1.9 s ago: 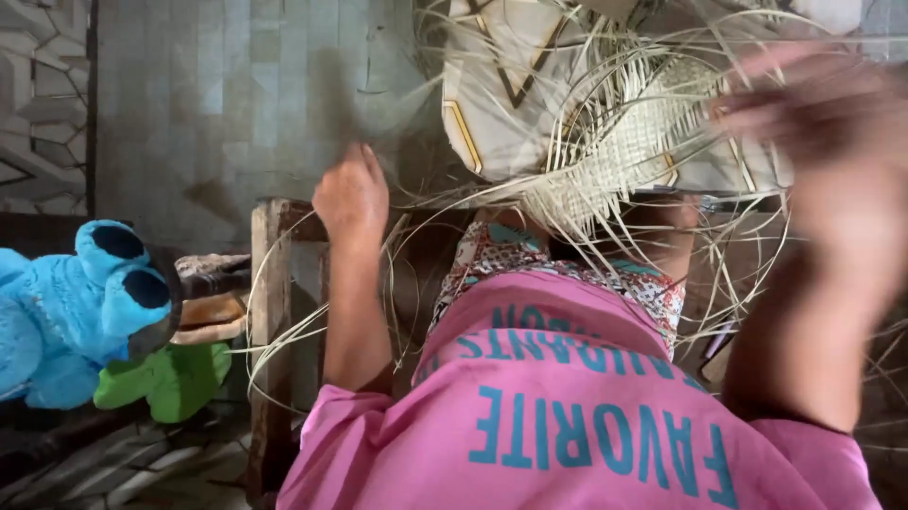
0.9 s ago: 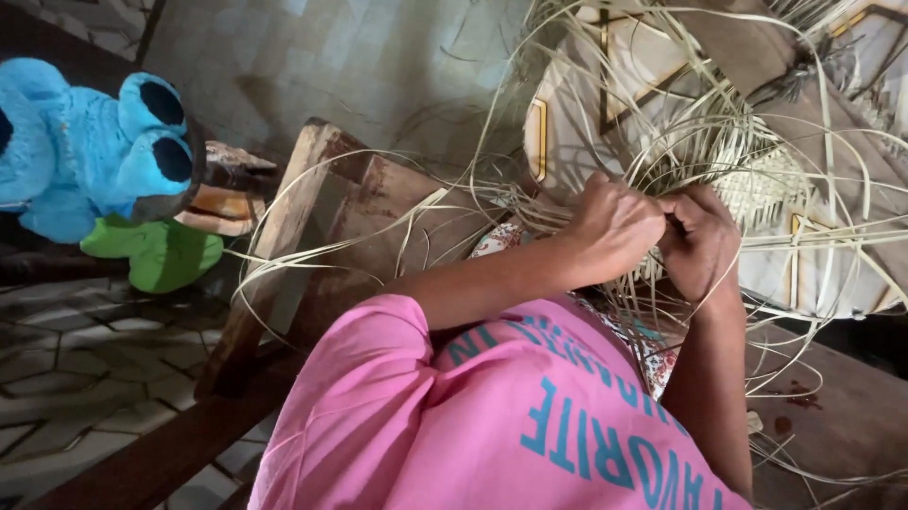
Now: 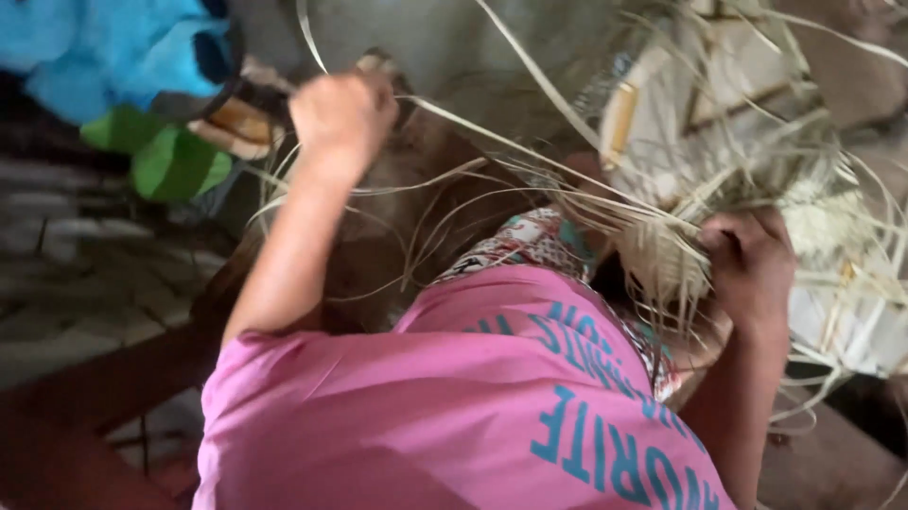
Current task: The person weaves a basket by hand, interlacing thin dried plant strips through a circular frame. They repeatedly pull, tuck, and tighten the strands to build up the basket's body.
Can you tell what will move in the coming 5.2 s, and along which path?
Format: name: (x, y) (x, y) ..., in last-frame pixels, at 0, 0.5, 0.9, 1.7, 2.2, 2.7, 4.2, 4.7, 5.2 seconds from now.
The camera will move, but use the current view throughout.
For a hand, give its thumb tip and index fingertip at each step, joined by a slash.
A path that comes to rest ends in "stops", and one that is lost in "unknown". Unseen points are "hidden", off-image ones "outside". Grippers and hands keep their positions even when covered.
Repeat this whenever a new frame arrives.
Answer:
woven straw basket piece with loose strips: (731, 220) (753, 211) (736, 197) (758, 197) (732, 212) (744, 209) (715, 185) (710, 191) (725, 192)
left hand: (386, 86)/(371, 108) (409, 100)/(426, 96) (646, 207)/(646, 190) (646, 212)/(634, 213) (638, 201)/(629, 208) (633, 193)/(630, 209) (601, 182)/(602, 180) (608, 184)/(618, 178) (586, 182)/(593, 175)
right hand: (708, 235)/(704, 229) (708, 227)/(707, 221) (677, 208)/(679, 203) (665, 245)/(704, 217) (741, 346)/(759, 330) (760, 372)/(787, 304) (697, 203)/(701, 191) stops

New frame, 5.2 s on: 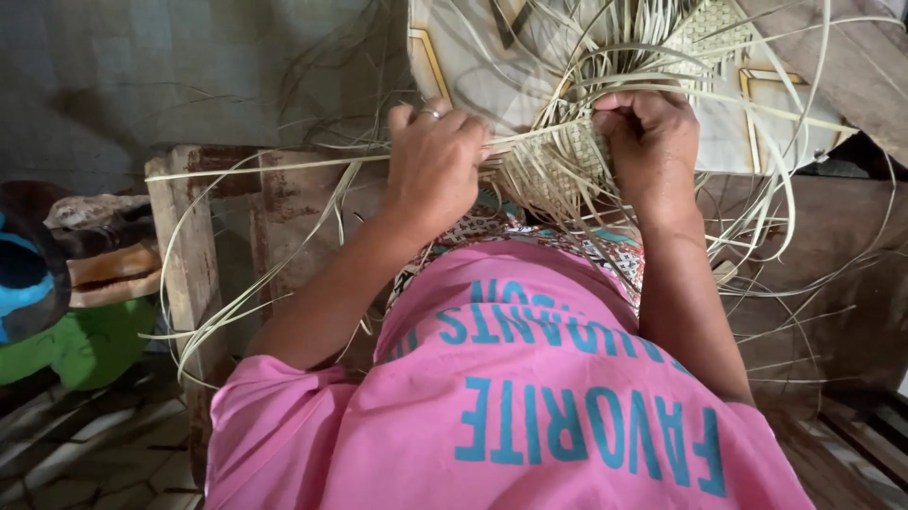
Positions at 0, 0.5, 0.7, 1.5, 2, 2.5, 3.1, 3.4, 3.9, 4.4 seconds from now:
woven straw basket piece with loose strips: (617, 106) (632, 91) (645, 79) (612, 98) (666, 89) (662, 107) (659, 103) (666, 114) (662, 119) (666, 127)
left hand: (477, 148)/(481, 138) (534, 149)/(538, 128) (544, 126)/(558, 117) (500, 164)/(490, 154) (581, 175)/(583, 114) (570, 170)/(603, 111) (462, 187)/(469, 155) (491, 191)/(500, 166) (567, 170)/(569, 123) (592, 175)/(574, 184)
right hand: (604, 113)/(595, 108) (601, 116)/(597, 107) (592, 123)/(598, 110) (586, 127)/(600, 115) (684, 74)/(683, 71) (671, 123)/(671, 102) (640, 148)/(663, 103) (582, 208)/(593, 194) (581, 201)/(575, 190) (578, 216)/(585, 200)

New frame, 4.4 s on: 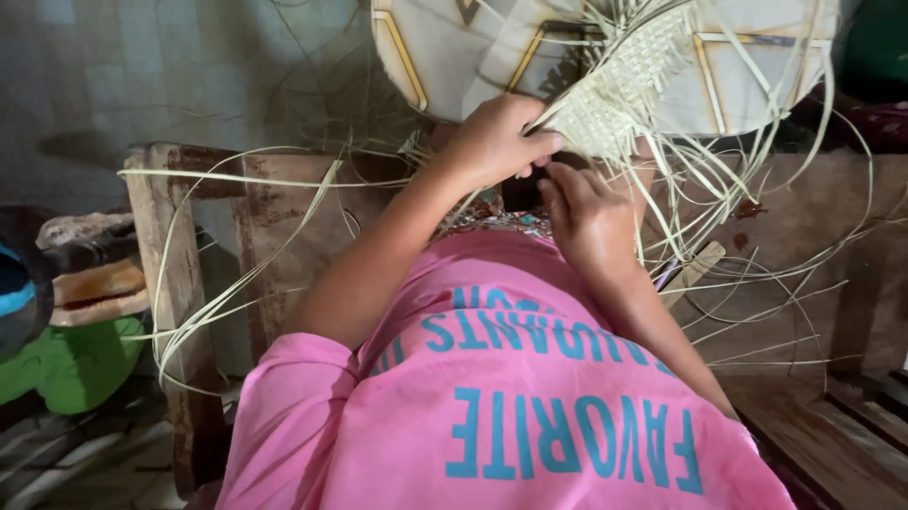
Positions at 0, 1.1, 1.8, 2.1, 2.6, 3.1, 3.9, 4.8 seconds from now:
woven straw basket piece with loose strips: (624, 85) (618, 81) (612, 83) (608, 89) (615, 81) (619, 77) (617, 89) (600, 96)
left hand: (558, 141)/(542, 151) (556, 139)/(526, 149) (499, 128)/(507, 90) (473, 228)/(486, 231) (479, 185)/(517, 182) (542, 138)/(538, 137) (571, 172)/(572, 157) (381, 449)/(378, 439)
right hand: (548, 182)/(554, 167) (587, 150)/(581, 164) (633, 235)/(629, 229) (519, 258)/(518, 243) (545, 143)/(562, 137) (570, 153)/(585, 144) (540, 209)/(535, 201) (533, 162)/(536, 156)

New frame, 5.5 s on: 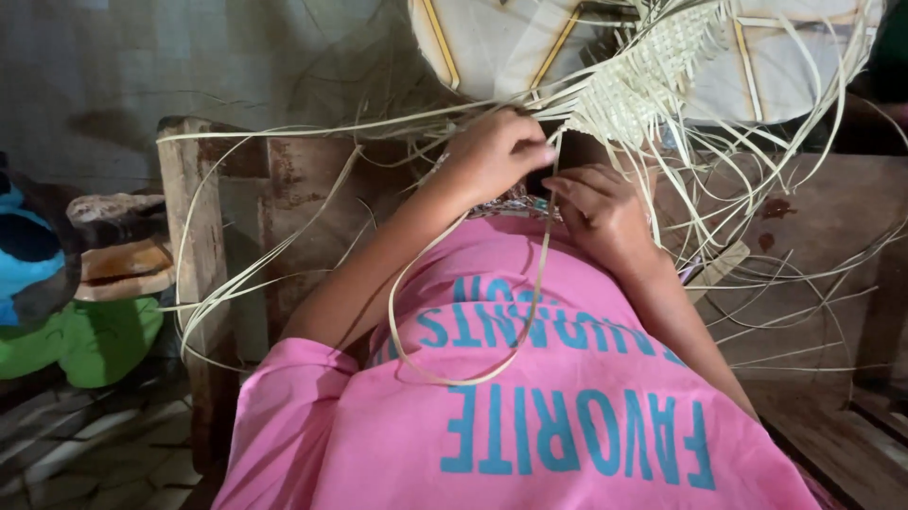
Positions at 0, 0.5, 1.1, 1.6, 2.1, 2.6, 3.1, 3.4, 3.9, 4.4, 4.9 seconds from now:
left hand: (548, 152)/(544, 145) (512, 148)/(514, 149) (543, 187)/(504, 145) (534, 245)/(547, 211) (517, 275)/(479, 256) (308, 236)/(287, 191) (530, 142)/(532, 143) (563, 142)/(568, 128) (554, 134)/(564, 120) (547, 143)/(555, 127) (545, 137)/(555, 133)
right hand: (557, 190)/(546, 184) (551, 194)/(536, 180) (545, 205)/(547, 199) (557, 201)/(530, 167) (555, 170)/(527, 164) (628, 137)/(608, 145) (506, 224)/(496, 231) (529, 192)/(529, 201) (555, 188)/(552, 145) (526, 191)/(519, 192) (514, 200)/(511, 205)

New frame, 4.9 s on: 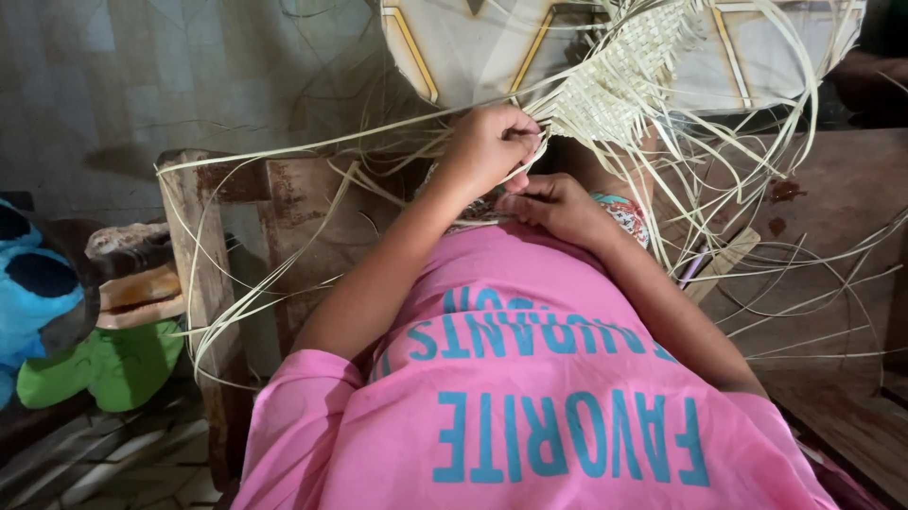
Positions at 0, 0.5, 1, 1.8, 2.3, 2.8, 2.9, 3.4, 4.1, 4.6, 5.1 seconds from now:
woven straw basket piece with loose strips: (613, 78) (616, 79) (617, 77) (615, 77) (627, 73) (629, 72) (630, 72) (619, 72) (625, 64) (617, 71) (614, 71)
left hand: (530, 138)/(540, 132) (538, 154)/(543, 143) (515, 147)/(524, 147) (524, 149)/(532, 140) (550, 152)/(554, 152) (543, 171)/(546, 141) (553, 178)/(544, 139) (400, 89)/(416, 70) (527, 158)/(532, 135) (546, 127)/(551, 128) (535, 141)/(540, 139)
right hand: (505, 203)/(503, 207) (499, 209)/(497, 212) (609, 155)/(623, 165) (576, 130)/(555, 136) (605, 125)/(610, 132) (602, 115)/(624, 119) (600, 116)/(620, 119) (603, 123)/(639, 130) (602, 121)/(628, 119) (604, 125)/(608, 125) (598, 115)/(603, 109)

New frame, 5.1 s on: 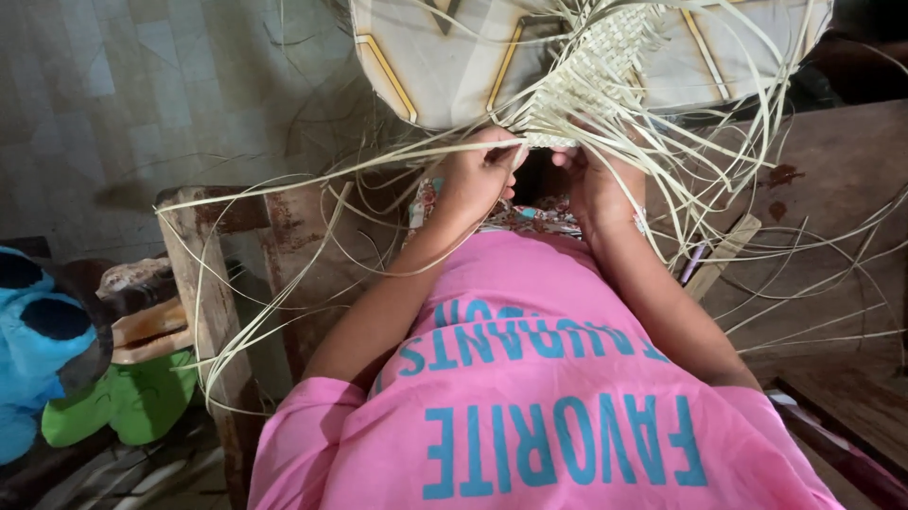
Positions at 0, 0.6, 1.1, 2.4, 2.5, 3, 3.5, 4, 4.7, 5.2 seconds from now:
woven straw basket piece with loose strips: (589, 78) (584, 81) (584, 86) (574, 90) (576, 89) (570, 95) (572, 83) (570, 86) (564, 90) (562, 93)
left hand: (517, 152)/(522, 150) (517, 149)/(519, 147) (519, 131)/(522, 156) (518, 144)/(516, 143) (517, 144)/(517, 141) (511, 144)/(511, 137) (514, 127)/(520, 134) (508, 130)/(511, 143) (501, 133)/(499, 153) (500, 136)/(498, 156)
right hand: (578, 121)/(583, 115) (605, 137)/(582, 154) (641, 72)/(629, 111) (637, 12)/(603, 35) (625, 34)/(603, 28) (582, 96)/(577, 72) (597, 75)/(583, 51) (592, 86)/(578, 54) (576, 86)/(579, 57) (570, 89)/(582, 57)

